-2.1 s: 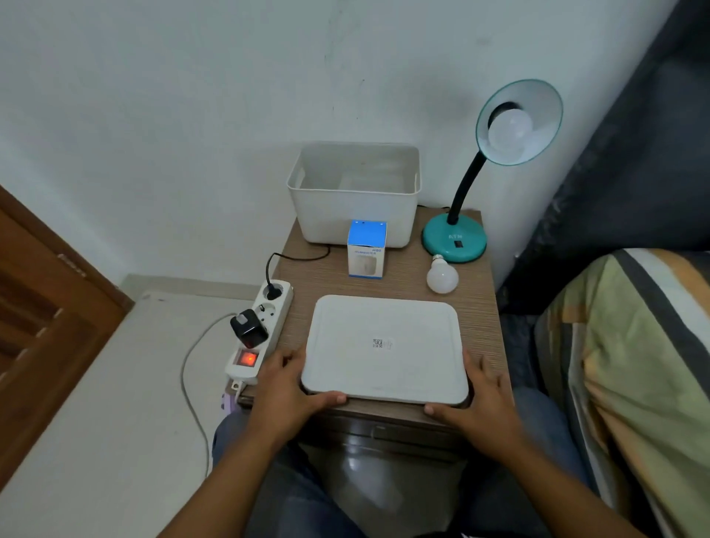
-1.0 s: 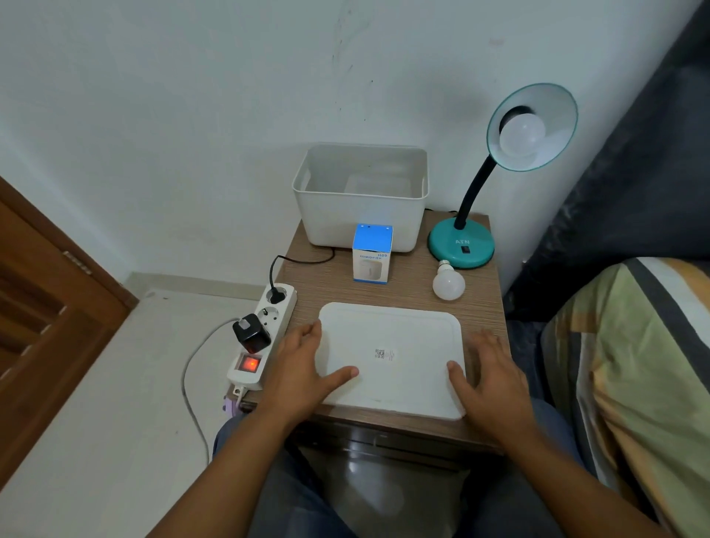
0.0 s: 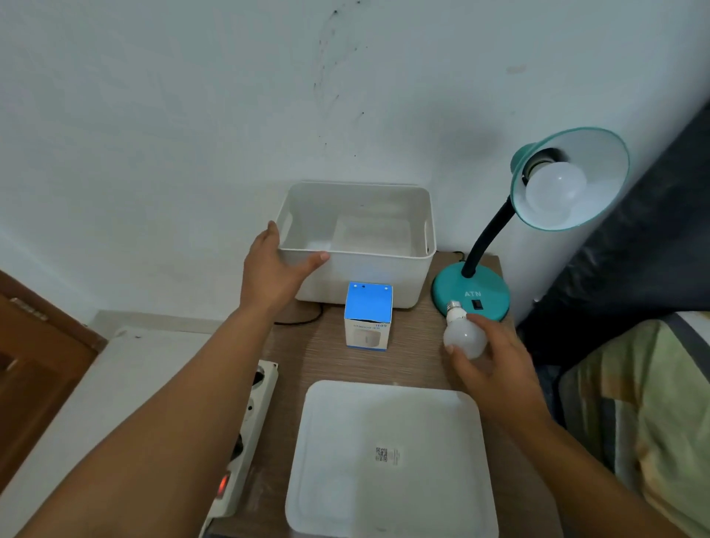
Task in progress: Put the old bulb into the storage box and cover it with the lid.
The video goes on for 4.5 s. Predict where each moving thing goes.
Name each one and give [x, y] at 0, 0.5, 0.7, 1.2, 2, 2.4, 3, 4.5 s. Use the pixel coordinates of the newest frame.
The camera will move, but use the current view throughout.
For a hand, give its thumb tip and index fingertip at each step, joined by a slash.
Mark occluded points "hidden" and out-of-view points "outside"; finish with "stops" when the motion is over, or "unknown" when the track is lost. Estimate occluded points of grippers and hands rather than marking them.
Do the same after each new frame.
white light bulb: [464, 334] [434, 219] [414, 211] [402, 232] [409, 241] [409, 241] [409, 241] hidden
white storage box lid: [392, 458] [392, 458] [392, 458] [392, 458] [392, 458] [392, 458] [394, 458] [356, 221]
left hand: [327, 250]/[273, 223] [323, 252]/[270, 221] [322, 252]/[269, 221] [322, 254]/[270, 221] [317, 332]/[285, 287] [347, 477]/[313, 409] outside/[297, 428] [304, 269]/[271, 204]
right hand: [450, 349]/[468, 317] [423, 236]/[440, 203] [402, 223]/[416, 194] [391, 242]/[401, 216] [452, 324]/[465, 286] [454, 495]/[477, 414] outside/[483, 442] [401, 271]/[436, 203]

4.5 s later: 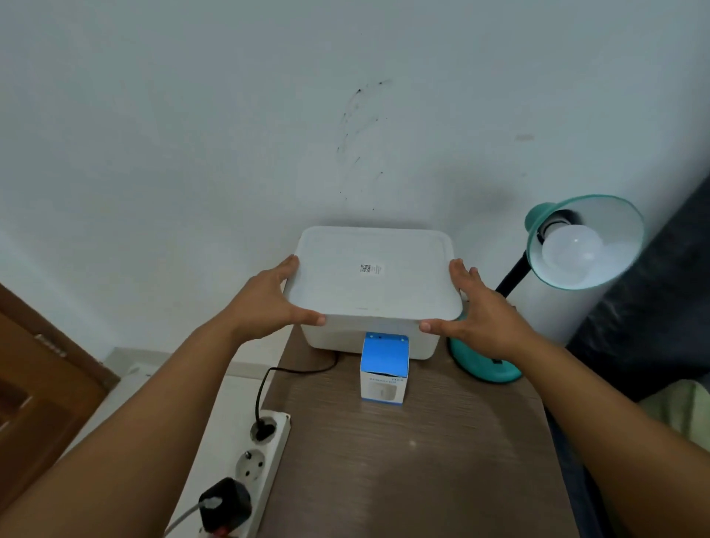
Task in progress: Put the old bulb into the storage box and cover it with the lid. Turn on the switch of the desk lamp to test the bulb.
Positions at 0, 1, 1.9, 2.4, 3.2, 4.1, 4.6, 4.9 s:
left hand: [323, 320]/[293, 254] [323, 307]/[295, 257] [463, 415]/[445, 355] [476, 432]/[461, 377] [494, 414]/[472, 350] stops
right hand: [420, 325]/[454, 257] [413, 315]/[447, 258] [516, 444]/[543, 387] [514, 451]/[530, 405] [492, 395]/[501, 354] stops

